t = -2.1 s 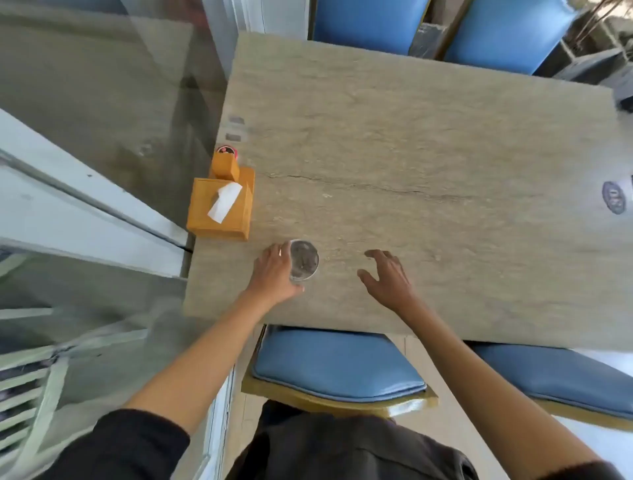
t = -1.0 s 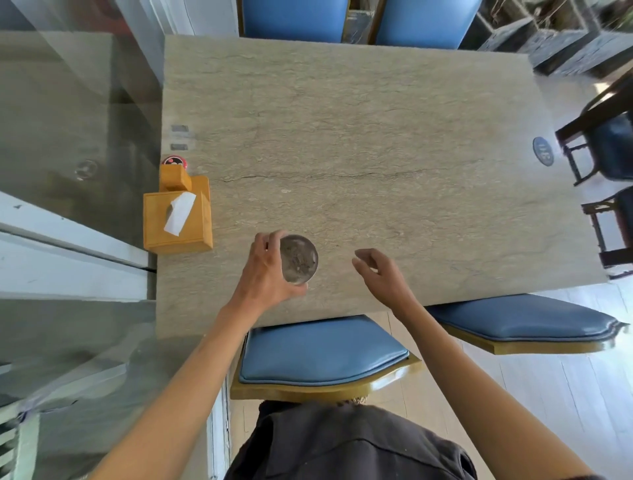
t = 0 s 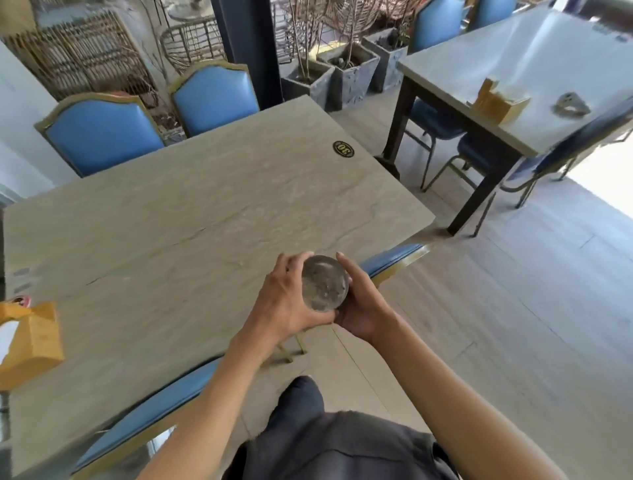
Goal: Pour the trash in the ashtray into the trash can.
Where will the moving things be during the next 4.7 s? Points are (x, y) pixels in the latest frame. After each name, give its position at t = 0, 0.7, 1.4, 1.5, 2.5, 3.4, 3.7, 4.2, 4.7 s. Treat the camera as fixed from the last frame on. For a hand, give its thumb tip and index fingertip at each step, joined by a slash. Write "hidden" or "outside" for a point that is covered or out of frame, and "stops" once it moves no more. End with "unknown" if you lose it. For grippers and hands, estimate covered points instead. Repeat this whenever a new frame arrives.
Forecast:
round metal ashtray: (322, 283) (446, 203) (551, 172) (548, 165) (457, 112) (413, 160) (410, 164) (399, 169) (393, 186)
trash can with black liner: hidden (375, 180) (375, 180) (375, 180) (375, 180) (375, 180) (372, 177) (376, 185) (382, 197)
left hand: (338, 314)/(312, 250) (429, 219)/(403, 175) (494, 179)/(468, 163) (492, 174)/(469, 158) (426, 133)/(413, 136) (379, 187)/(379, 193) (375, 190)/(374, 194) (382, 203)/(387, 200) (388, 214)/(392, 217)
right hand: (335, 254)/(311, 271) (459, 183)/(429, 193) (565, 154)/(527, 168) (561, 146)/(523, 162) (459, 96)/(443, 118) (413, 149)/(404, 164) (410, 154)/(402, 167) (399, 159)/(392, 172) (388, 180)/(387, 186)

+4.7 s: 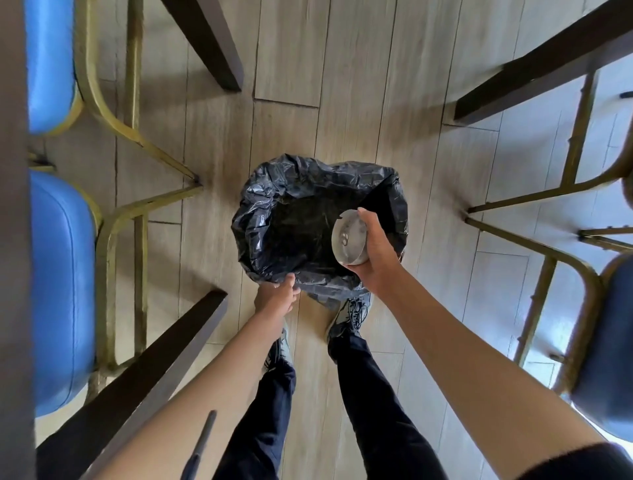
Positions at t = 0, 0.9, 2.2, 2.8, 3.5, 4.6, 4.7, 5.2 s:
round metal ashtray: (351, 238) (355, 226) (337, 233) (338, 252) (337, 251) (360, 262) (367, 263) (426, 327)
trash can with black liner: (319, 226) (319, 225) (319, 225) (319, 223) (320, 224) (321, 229) (322, 230) (324, 277)
left hand: (292, 273)/(294, 286) (251, 258)/(248, 247) (250, 258)/(249, 248) (249, 259)/(248, 249) (249, 259)/(248, 248) (262, 266)/(245, 257) (269, 273)/(252, 262) (321, 364)/(323, 342)
right hand: (358, 211)/(343, 220) (344, 207)/(354, 202) (313, 244)/(347, 213) (316, 269)/(346, 238) (315, 270)/(346, 237) (354, 241)/(360, 247) (380, 238)/(364, 244) (501, 311)/(424, 295)

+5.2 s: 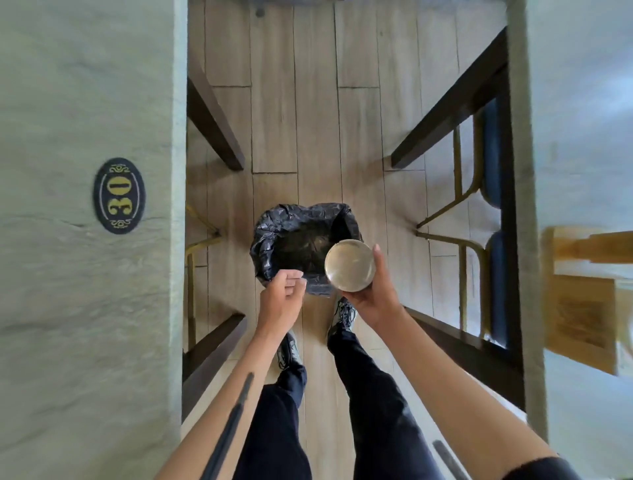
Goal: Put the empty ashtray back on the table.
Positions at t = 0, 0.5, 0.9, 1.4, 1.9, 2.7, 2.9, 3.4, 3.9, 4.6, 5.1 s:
round metal ashtray: (350, 265) (378, 350) outside outside hidden hidden outside outside outside outside outside
left hand: (302, 280)/(303, 275) (334, 432)/(312, 350) outside outside unknown
right hand: (374, 248)/(350, 254) (437, 328)/(392, 332) outside outside outside outside outside outside outside outside outside

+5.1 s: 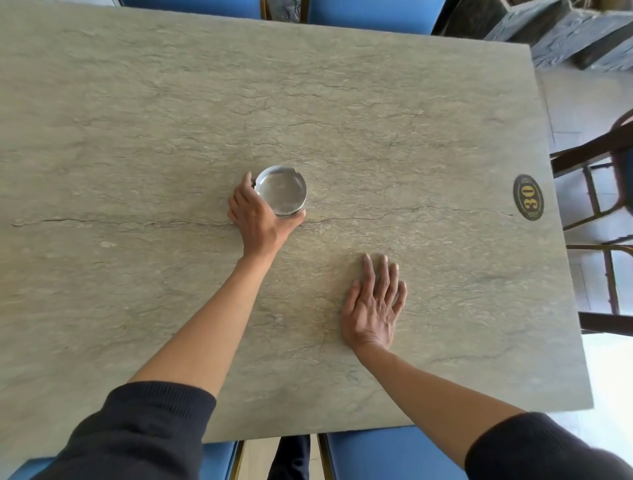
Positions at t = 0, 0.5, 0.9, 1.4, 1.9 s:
left hand: (307, 211)/(249, 178) (306, 210)/(252, 177) (302, 205)/(249, 176) (294, 250)/(246, 228) (300, 354)/(287, 332)

